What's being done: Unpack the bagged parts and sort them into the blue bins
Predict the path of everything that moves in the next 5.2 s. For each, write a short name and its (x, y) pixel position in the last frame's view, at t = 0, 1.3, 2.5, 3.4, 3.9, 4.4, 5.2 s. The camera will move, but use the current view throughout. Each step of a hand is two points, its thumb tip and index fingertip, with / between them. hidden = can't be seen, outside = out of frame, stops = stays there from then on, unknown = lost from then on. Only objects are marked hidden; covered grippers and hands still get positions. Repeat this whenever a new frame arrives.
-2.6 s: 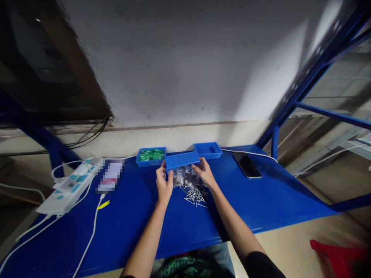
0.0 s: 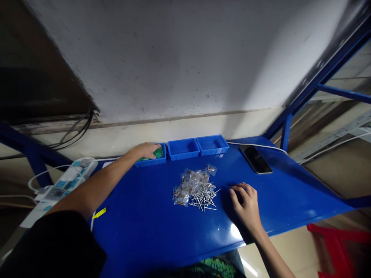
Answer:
pile of bagged green parts: hidden (185, 178) (174, 183) stops
right hand: (231, 191)/(230, 189) (236, 189)/(235, 190) (188, 218)/(185, 212) (192, 214)/(189, 211) (193, 212)/(190, 209) (193, 213)/(189, 209) (205, 171)/(203, 170)

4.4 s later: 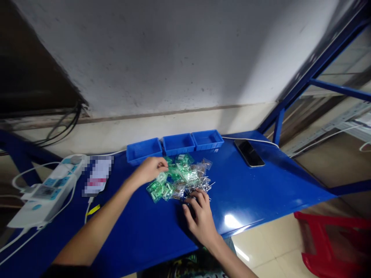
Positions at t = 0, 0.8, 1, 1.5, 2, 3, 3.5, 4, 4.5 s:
pile of bagged green parts: (170, 178) (170, 178) (170, 178) (175, 177) (180, 188) (174, 189) stops
left hand: (165, 166)/(165, 167) (143, 187)/(144, 186) (144, 181)/(147, 181) (163, 170)/(168, 161) (176, 182)/(178, 176) (157, 162)/(155, 156) (160, 162)/(157, 153) (159, 170)/(156, 161) (160, 172)/(162, 163)
right hand: (188, 206)/(184, 203) (199, 166)/(198, 165) (199, 158)/(198, 156) (186, 166)/(184, 155) (188, 182)/(185, 168) (188, 152)/(188, 142) (191, 152)/(190, 145) (199, 158)/(196, 158) (190, 168)/(188, 168)

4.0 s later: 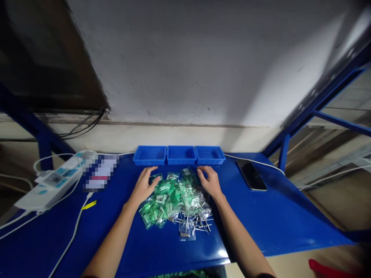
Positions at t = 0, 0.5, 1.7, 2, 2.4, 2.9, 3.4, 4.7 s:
pile of bagged green parts: (169, 198) (168, 198) (165, 208) stops
small bag of green parts: hidden hidden (181, 170) (179, 173) (175, 178) (176, 176) (171, 176) (152, 157)
left hand: (158, 175)/(157, 166) (159, 178)/(162, 169) (169, 186)/(170, 178) (167, 186)/(167, 179) (164, 177)/(169, 179) (170, 188)/(173, 184) (166, 183)/(169, 180) (160, 177)/(163, 175)
right hand: (198, 170)/(196, 170) (188, 179)/(186, 179) (182, 173)/(178, 163) (182, 177)/(180, 168) (182, 183)/(179, 185) (177, 179)/(175, 183) (176, 183)/(170, 183) (193, 178)/(192, 169)

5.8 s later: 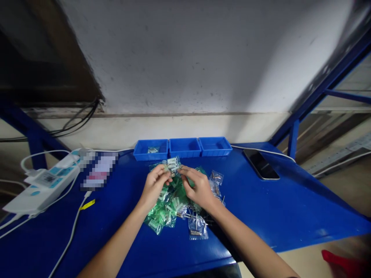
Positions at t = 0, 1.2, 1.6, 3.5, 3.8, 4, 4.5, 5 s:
small bag of green parts: (173, 165) (183, 171) (180, 174) (184, 168) (185, 167) (188, 173) (179, 175) (167, 179)
left hand: (172, 172)/(172, 171) (173, 177)/(180, 175) (174, 171)/(179, 177) unknown
right hand: (183, 178)/(176, 173) (188, 168)/(185, 178) (191, 177)/(184, 174) (190, 172)/(186, 169) (192, 170)/(187, 169) (194, 173)/(188, 172) (185, 182)/(182, 170) (186, 187)/(173, 187)

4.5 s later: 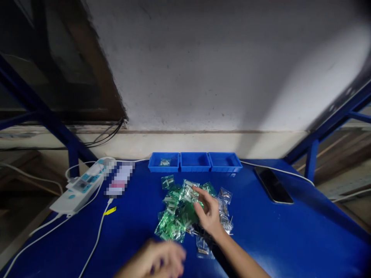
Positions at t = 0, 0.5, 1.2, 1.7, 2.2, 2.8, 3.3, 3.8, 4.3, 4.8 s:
small bag of green parts: (190, 192) (179, 194) (167, 161) hidden hidden hidden hidden hidden hidden hidden
small bag of green parts: hidden hidden hidden (205, 190) (201, 184) (190, 183) (194, 188) stops
left hand: (169, 231)/(174, 228) (180, 200)/(180, 197) (182, 191)/(184, 187) (196, 189)/(196, 191) (198, 197)/(201, 198) (187, 186)/(184, 186) (188, 188)/(187, 183) (183, 183)/(185, 186) (188, 190)/(190, 191) unknown
right hand: (196, 201)/(193, 189) (196, 206)/(185, 206) (210, 188)/(208, 192) (213, 182)/(217, 193) (203, 187)/(200, 194) (203, 186)/(199, 180) (201, 188)/(201, 185) (201, 195)/(196, 195) (203, 185)/(199, 195) (201, 194)/(197, 193)

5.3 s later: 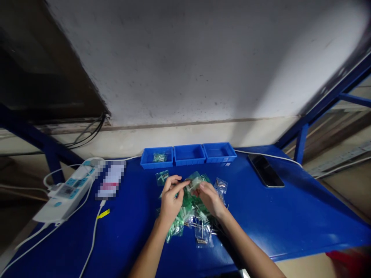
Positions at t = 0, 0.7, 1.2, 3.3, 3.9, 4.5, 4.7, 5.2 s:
small bag of green parts: (195, 182) (179, 175) (161, 157) hidden hidden hidden hidden hidden
small bag of green parts: hidden hidden hidden (200, 178) (186, 191) (179, 202) (179, 200) (169, 189)
left hand: (181, 187)/(190, 183) (175, 176)/(174, 177) (184, 178)/(185, 175) outside (185, 195)/(183, 185) (173, 202)/(171, 204) (171, 197)/(172, 192) (165, 191)/(162, 179)
right hand: (199, 183)/(193, 190) (199, 189)/(189, 182) (205, 179)/(207, 171) (206, 181)/(202, 177) (197, 202)/(187, 198) (183, 202)/(183, 186) (183, 199)/(183, 187) (182, 201)/(174, 197)

